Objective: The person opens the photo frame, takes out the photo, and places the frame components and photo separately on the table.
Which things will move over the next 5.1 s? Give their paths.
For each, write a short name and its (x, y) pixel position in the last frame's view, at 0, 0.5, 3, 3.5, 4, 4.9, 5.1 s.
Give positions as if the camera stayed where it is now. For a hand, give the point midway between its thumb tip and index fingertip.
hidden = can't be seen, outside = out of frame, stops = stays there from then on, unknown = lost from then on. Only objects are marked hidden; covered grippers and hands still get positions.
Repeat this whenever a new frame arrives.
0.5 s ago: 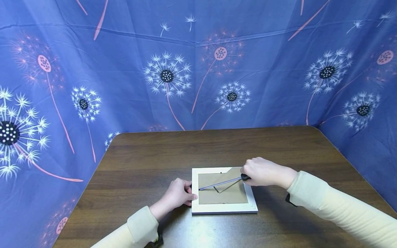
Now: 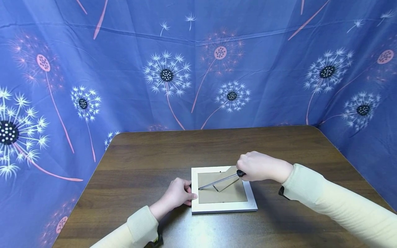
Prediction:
screwdriver with black and yellow handle: (234, 175) (226, 172) hidden hidden (216, 173) (240, 186) (242, 190)
right hand: (251, 175) (240, 174) unknown

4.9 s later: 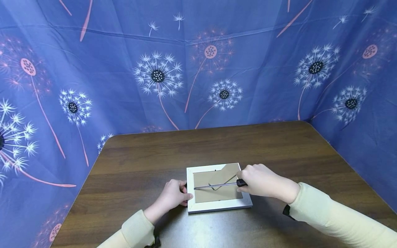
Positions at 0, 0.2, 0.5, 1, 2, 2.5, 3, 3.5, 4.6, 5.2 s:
screwdriver with black and yellow handle: (234, 183) (236, 187) (238, 191) (242, 178) (237, 155) (237, 156) (237, 157) (238, 159) (243, 164) (246, 169)
left hand: (192, 191) (192, 191) (193, 192) (192, 195) (192, 206) (193, 206) (194, 207) (193, 206) (191, 202) (188, 198)
right hand: (246, 190) (248, 194) (249, 199) (251, 185) (240, 166) (240, 167) (240, 167) (241, 169) (247, 174) (250, 179)

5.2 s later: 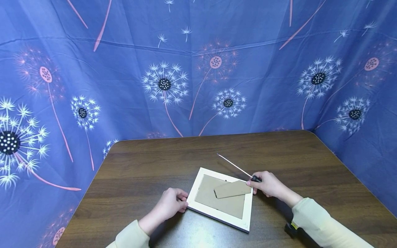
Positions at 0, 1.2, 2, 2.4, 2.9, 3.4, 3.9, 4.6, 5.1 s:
screwdriver with black and yellow handle: (250, 176) (252, 188) (251, 194) (249, 197) (247, 201) (245, 205) (243, 209) (242, 211) (245, 204)
left hand: (192, 204) (189, 194) (189, 186) (190, 182) (192, 178) (194, 175) (196, 172) (199, 171) (196, 174)
right hand: (254, 186) (257, 199) (256, 206) (256, 210) (254, 214) (252, 219) (251, 223) (250, 225) (252, 217)

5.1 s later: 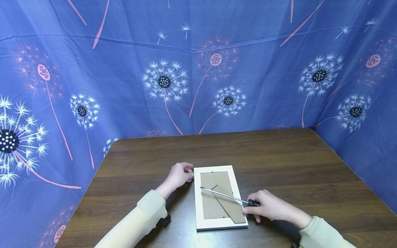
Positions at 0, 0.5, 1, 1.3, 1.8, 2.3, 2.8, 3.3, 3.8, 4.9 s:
screwdriver with black and yellow handle: (246, 202) (259, 187) (272, 179) (277, 177) (280, 179) (279, 182) (278, 183) (277, 179) stops
left hand: (197, 172) (199, 190) (201, 200) (201, 204) (202, 208) (202, 209) (203, 209) (203, 207) (217, 206) (240, 213)
right hand: (253, 215) (262, 193) (276, 183) (284, 180) (290, 185) (287, 189) (285, 191) (284, 191) (282, 180) (233, 165)

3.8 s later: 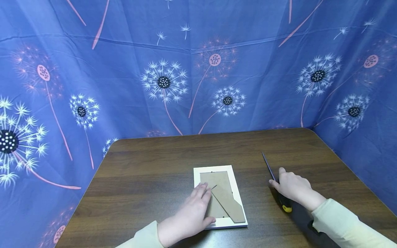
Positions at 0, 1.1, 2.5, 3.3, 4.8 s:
white photo frame: (218, 196) (218, 196) (219, 195) (219, 193) (212, 187)
left hand: (217, 206) (240, 213) (240, 215) (240, 216) (234, 200)
right hand: (281, 180) (233, 165) (232, 166) (232, 161) (222, 155)

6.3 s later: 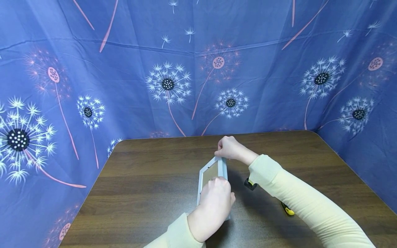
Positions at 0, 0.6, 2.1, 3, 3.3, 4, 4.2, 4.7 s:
white photo frame: (213, 179) (211, 177) (208, 187) (211, 183) stops
left hand: (230, 192) (224, 190) (212, 185) (206, 176) (204, 173) (199, 174) (198, 175) (196, 181)
right hand: (223, 154) (219, 151) (216, 161) (226, 163) (230, 161) (236, 159) stops

